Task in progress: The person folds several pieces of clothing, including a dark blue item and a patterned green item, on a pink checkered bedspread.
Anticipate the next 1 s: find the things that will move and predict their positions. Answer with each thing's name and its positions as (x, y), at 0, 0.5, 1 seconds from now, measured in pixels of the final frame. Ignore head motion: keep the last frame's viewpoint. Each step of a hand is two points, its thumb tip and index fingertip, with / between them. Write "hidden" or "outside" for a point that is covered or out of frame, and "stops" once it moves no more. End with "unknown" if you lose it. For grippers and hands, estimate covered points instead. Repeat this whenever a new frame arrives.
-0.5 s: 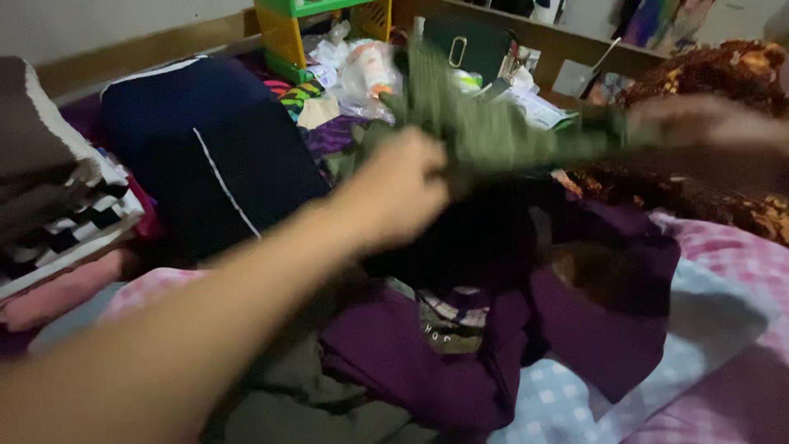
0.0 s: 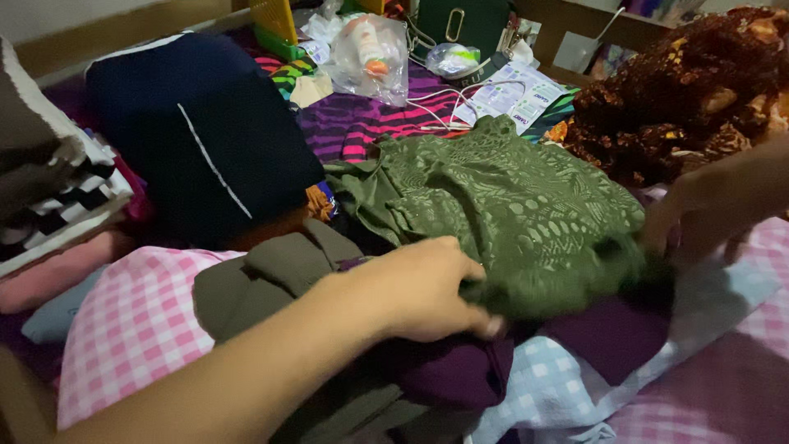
left hand: (498, 338)/(479, 283) (432, 214)/(431, 220) (399, 199)/(384, 204)
right hand: (641, 200)/(629, 197) (535, 203)/(535, 207) (563, 327)/(573, 338)

